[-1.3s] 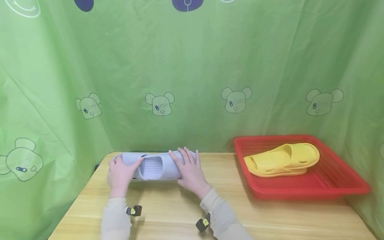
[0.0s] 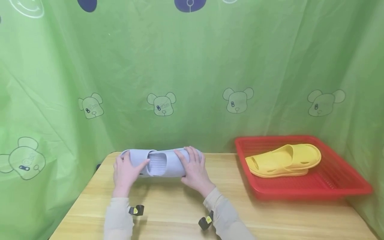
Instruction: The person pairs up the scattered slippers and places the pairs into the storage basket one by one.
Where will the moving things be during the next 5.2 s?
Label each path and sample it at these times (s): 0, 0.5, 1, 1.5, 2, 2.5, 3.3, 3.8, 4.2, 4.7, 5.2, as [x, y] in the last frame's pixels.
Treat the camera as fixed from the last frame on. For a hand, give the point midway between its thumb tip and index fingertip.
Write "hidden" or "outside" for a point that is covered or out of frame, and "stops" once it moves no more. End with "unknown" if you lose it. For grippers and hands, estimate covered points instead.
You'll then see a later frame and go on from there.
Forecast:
nested pair of lavender slippers: [161, 163] [166, 160] [168, 160] [169, 162] [169, 162] [170, 162] [173, 162] [171, 160] stops
left hand: [149, 154] [152, 159] [153, 160] [156, 165] [157, 165] [159, 164] [164, 165] [161, 161] stops
right hand: [189, 163] [194, 160] [197, 159] [196, 160] [196, 160] [196, 160] [194, 161] [196, 160] stops

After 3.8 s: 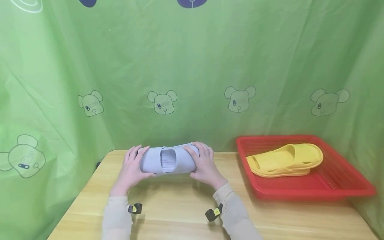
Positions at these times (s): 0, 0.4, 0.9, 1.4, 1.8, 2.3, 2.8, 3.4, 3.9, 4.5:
nested pair of lavender slippers: [172, 159] [172, 159] [172, 159] [171, 159] [172, 158] [173, 158] [174, 158] [177, 157] [181, 155] [186, 151]
left hand: [162, 160] [162, 160] [162, 162] [160, 162] [160, 161] [162, 161] [163, 161] [167, 161] [168, 158] [166, 153]
right hand: [197, 159] [198, 158] [198, 158] [198, 158] [194, 157] [194, 157] [195, 157] [198, 157] [202, 155] [209, 151]

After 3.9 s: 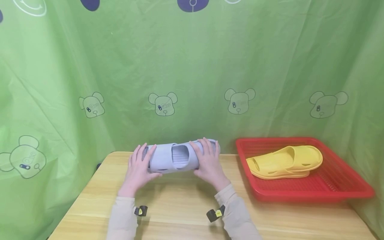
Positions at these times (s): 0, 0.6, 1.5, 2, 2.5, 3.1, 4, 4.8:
nested pair of lavender slippers: [181, 156] [187, 152] [198, 147] [205, 145] [209, 145] [212, 146] [225, 146] [241, 147]
left hand: [168, 159] [166, 155] [168, 156] [171, 157] [173, 158] [176, 158] [184, 161] [197, 168]
right hand: [202, 156] [209, 152] [221, 148] [227, 147] [231, 146] [234, 146] [248, 147] [262, 148]

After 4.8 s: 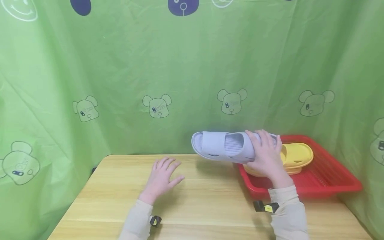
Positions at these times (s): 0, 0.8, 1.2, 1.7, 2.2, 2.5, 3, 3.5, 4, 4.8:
nested pair of lavender slippers: [235, 147] [246, 148] [252, 149] [257, 150] [262, 150] [266, 150] [271, 151] [276, 151] [281, 149] [291, 151]
left hand: [192, 168] [199, 173] [204, 176] [212, 181] [219, 182] [223, 181] [228, 178] [233, 174] [240, 171] [253, 169]
right hand: [255, 147] [267, 150] [273, 151] [278, 151] [283, 151] [287, 152] [292, 152] [298, 151] [304, 149] [313, 150]

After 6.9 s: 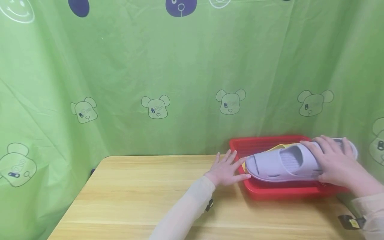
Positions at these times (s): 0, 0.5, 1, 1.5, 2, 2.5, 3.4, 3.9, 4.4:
nested pair of lavender slippers: [298, 161] [296, 165] [294, 166] [295, 168] [295, 169] [295, 169] [295, 170] stops
right hand: [316, 159] [314, 163] [312, 164] [313, 166] [313, 167] [307, 168] [298, 158] [300, 158] [303, 162]

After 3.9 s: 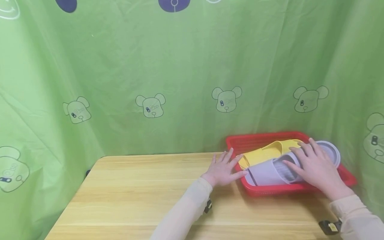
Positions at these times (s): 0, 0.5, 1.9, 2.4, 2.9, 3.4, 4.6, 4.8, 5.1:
right hand: [296, 155] [299, 158] [304, 160] [304, 160] [303, 161] [303, 161] [307, 157] [303, 158] [296, 159]

